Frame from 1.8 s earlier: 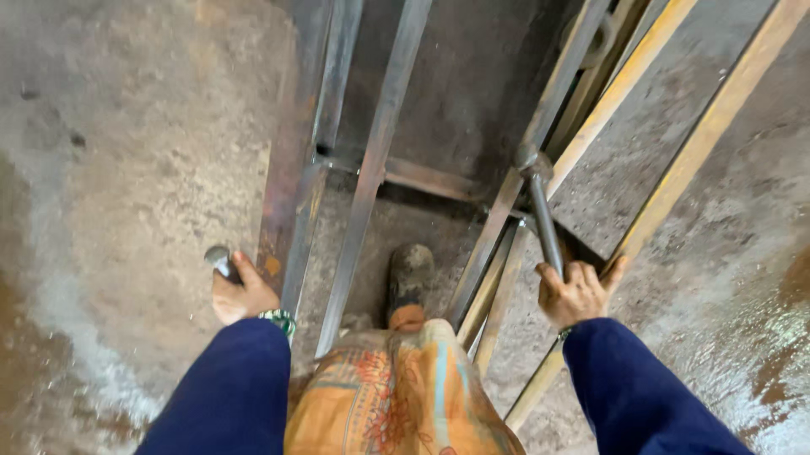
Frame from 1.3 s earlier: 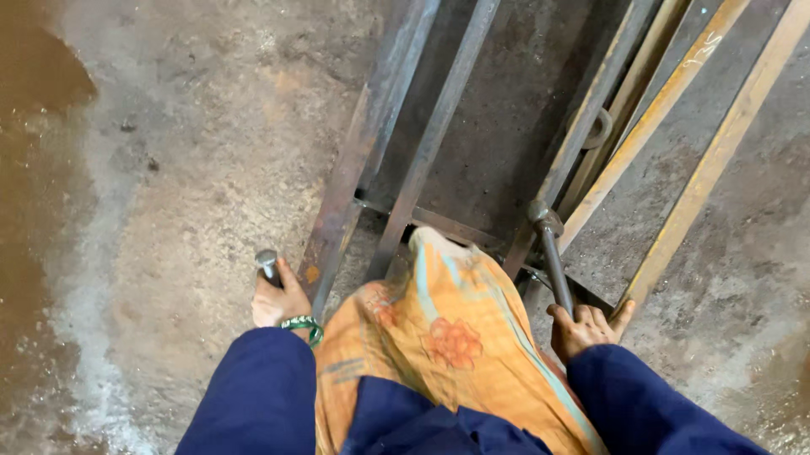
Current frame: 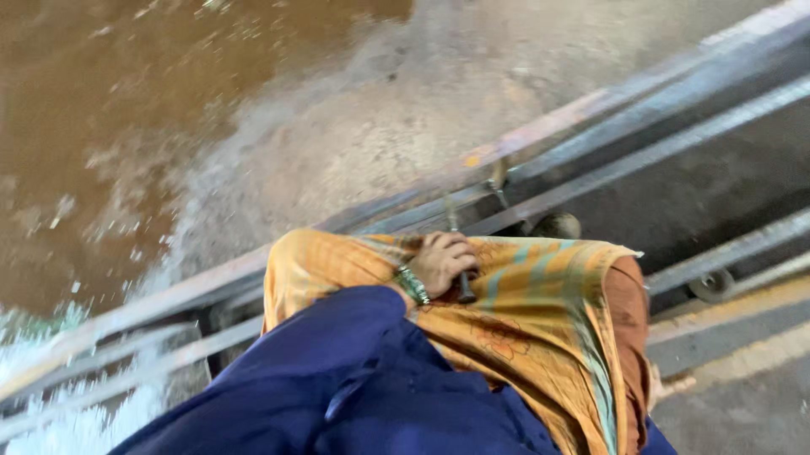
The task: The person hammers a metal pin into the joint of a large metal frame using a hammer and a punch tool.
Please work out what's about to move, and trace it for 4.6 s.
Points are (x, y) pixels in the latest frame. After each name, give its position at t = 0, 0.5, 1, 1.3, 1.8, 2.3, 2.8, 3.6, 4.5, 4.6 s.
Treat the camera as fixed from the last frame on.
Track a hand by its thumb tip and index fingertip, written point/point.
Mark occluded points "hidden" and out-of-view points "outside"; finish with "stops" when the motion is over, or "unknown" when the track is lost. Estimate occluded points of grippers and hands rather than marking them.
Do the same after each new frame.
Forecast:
steel hammer with pipe handle: hidden hidden (632, 283) (633, 220) (611, 230) (599, 235) (599, 242) (623, 216) (610, 230) (615, 227)
steel punch (chisel): (459, 263) (475, 222) (489, 187) (475, 201) (513, 198) (537, 202) (536, 193) (539, 182) (537, 191) (538, 191)
left hand: (459, 265)/(474, 257) (470, 255)/(473, 243) (481, 202)/(483, 191) (472, 205)/(484, 197) (525, 207)/(531, 197) (545, 200)/(550, 199) (537, 194)/(548, 191) (535, 188)/(548, 180) (535, 196)/(548, 191) (534, 196)/(549, 191)

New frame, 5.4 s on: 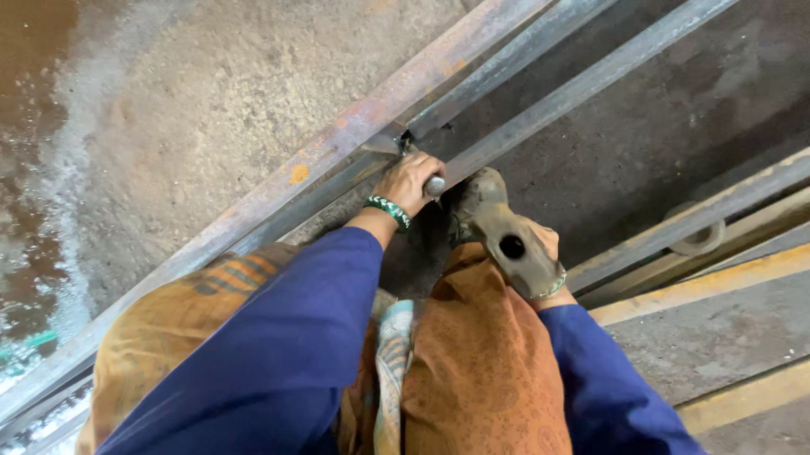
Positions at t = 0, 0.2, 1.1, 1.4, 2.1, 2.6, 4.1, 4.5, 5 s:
steel hammer with pipe handle: (516, 253) (483, 206) (480, 203) (511, 254) (510, 246) (488, 199) (514, 210) (492, 208) (514, 190)
left hand: (429, 182)/(438, 174) (418, 175)/(430, 166) (440, 169)/(449, 160) (420, 191)/(437, 185) (438, 177)/(450, 167) (434, 172)/(445, 162) (422, 188)/(438, 180) (424, 183)/(440, 173) (444, 175)/(454, 168)
right hand: (484, 236)/(493, 220) (472, 230)/(484, 214) (483, 228)/(490, 211) (491, 244)/(501, 224) (487, 242)/(499, 217) (480, 218)/(491, 211) (493, 223)/(503, 218) (486, 229)/(502, 222) (497, 217)/(512, 207)

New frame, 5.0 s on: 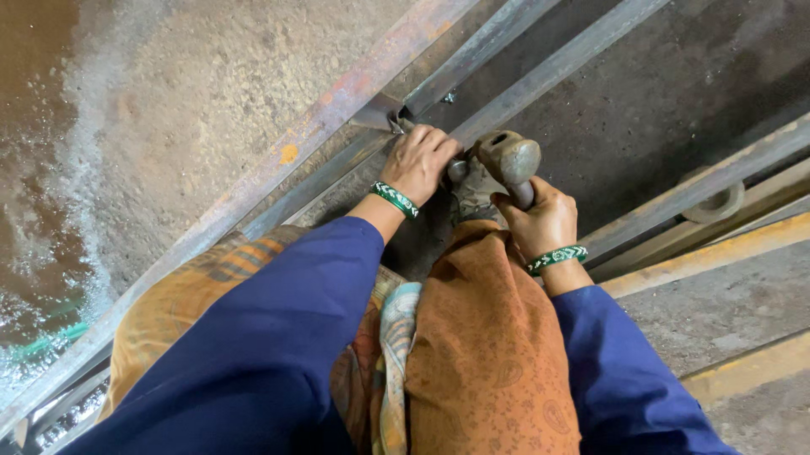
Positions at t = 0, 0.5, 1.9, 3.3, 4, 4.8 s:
steel hammer with pipe handle: (513, 168) (523, 166) (480, 193) (534, 167) (523, 169) (472, 217)
steel punch (chisel): (440, 155) (437, 162) (423, 155) (418, 182) (420, 158) (417, 160)
left hand: (442, 157)/(452, 149) (442, 162)/(454, 150) (430, 173)/(436, 155) (431, 188)/(431, 187) (436, 171)/(434, 169) (443, 160)/(423, 159)
right hand: (496, 197)/(512, 186) (503, 192)/(520, 180) (486, 219)/(498, 206) (514, 190)/(529, 177) (507, 193)/(523, 179) (487, 222)/(490, 207)

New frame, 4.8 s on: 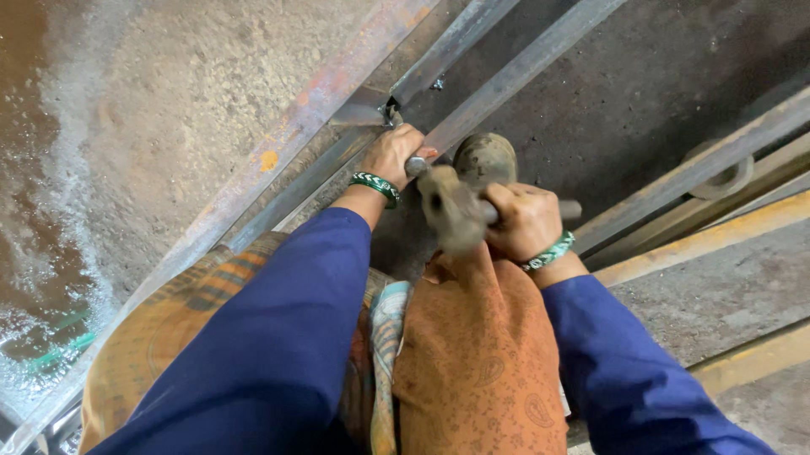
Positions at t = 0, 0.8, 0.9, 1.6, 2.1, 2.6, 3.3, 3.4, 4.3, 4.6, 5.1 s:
steel hammer with pipe handle: (468, 211) (490, 169) (498, 167) (511, 165) (516, 163) (507, 210) (497, 164) (514, 157) (561, 216) (494, 183) (525, 157)
steel punch (chisel): (409, 152) (415, 169) (413, 164) (427, 162) (422, 152) (438, 148) (424, 140) (431, 147) (431, 147) (432, 145) (434, 162)
left hand: (436, 151)/(415, 151) (437, 186)/(431, 186) (430, 178)/(430, 174) (439, 171)/(442, 163) (426, 163)/(438, 151) (439, 161)/(443, 146) (433, 145)/(447, 137) (438, 147)/(449, 142) (434, 156)/(438, 138) (438, 153)/(440, 142) (434, 167)/(445, 164)
right hand: (484, 216)/(487, 200) (484, 191)/(506, 187) (489, 187)/(513, 186) (504, 184)/(527, 180) (509, 183)/(535, 181) (493, 227)/(499, 204) (486, 202)/(496, 192) (495, 195)/(509, 193) (497, 202)/(506, 189) (492, 213)/(488, 202) (496, 201)/(502, 198)

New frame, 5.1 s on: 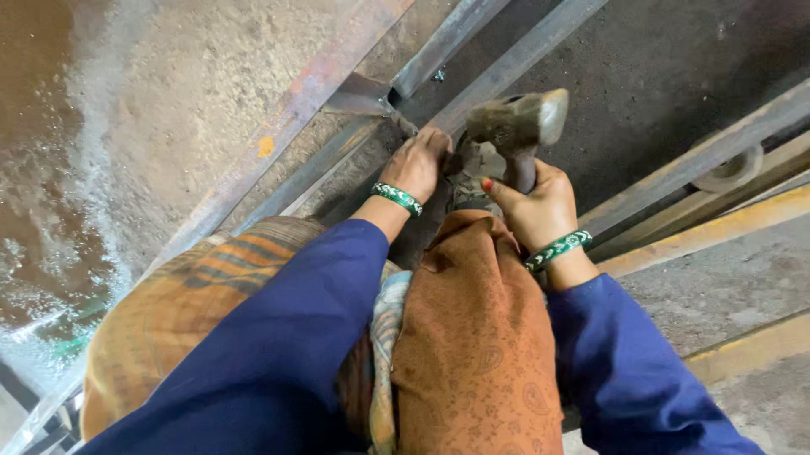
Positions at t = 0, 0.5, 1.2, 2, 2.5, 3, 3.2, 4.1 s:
steel hammer with pipe handle: (518, 139) (536, 122) (521, 125) (520, 147) (486, 134) (525, 123) (530, 119) (542, 160)
steel punch (chisel): (432, 147) (393, 130) (373, 65) (435, 111) (417, 100) (401, 59) (403, 60) (429, 91)
left hand: (432, 152)/(443, 149) (398, 138)/(404, 119) (399, 79)/(387, 68) (427, 121)/(439, 108) (416, 113)/(424, 88) (420, 72)/(415, 66) (419, 74)/(414, 67) (435, 103)/(432, 84)
right hand: (488, 183)/(495, 180) (507, 171)/(523, 166) (505, 173)/(516, 158) (499, 174)/(518, 150) (484, 177)/(506, 157) (505, 171)/(525, 157) (509, 166)/(531, 156) (499, 181)/(520, 149)

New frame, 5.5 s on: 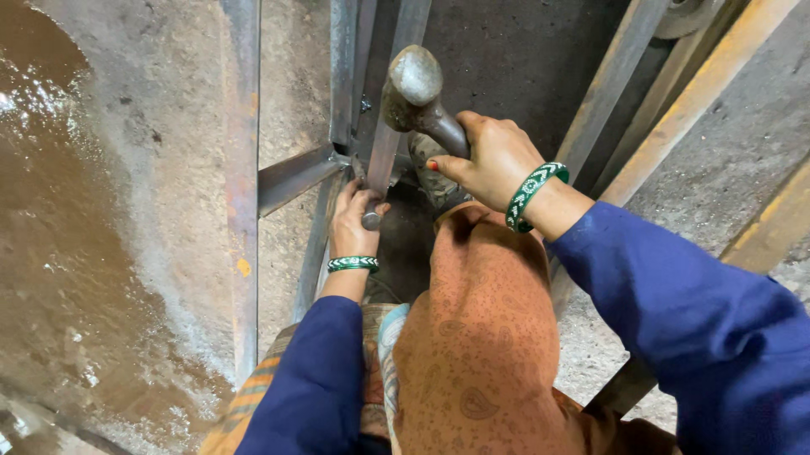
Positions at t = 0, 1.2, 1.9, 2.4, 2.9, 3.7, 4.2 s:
steel hammer with pipe handle: (425, 107) (420, 255) (425, 264) (413, 213) (425, 228) (426, 224) (407, 235)
steel punch (chisel): (367, 202) (367, 190) (369, 190) (358, 184) (363, 206) (357, 208) (361, 192)
left hand: (383, 206)/(373, 196) (384, 194)/(380, 191) (387, 192)/(377, 190) (383, 180)/(367, 178) (385, 210)/(375, 204) (378, 216)/(369, 210) (382, 201)/(374, 195)
right hand: (429, 163)/(454, 139) (435, 226)/(437, 221) (434, 239)/(426, 230) (434, 197)/(433, 196) (448, 219)/(454, 214) (447, 207)/(449, 208) (425, 223)/(421, 218)

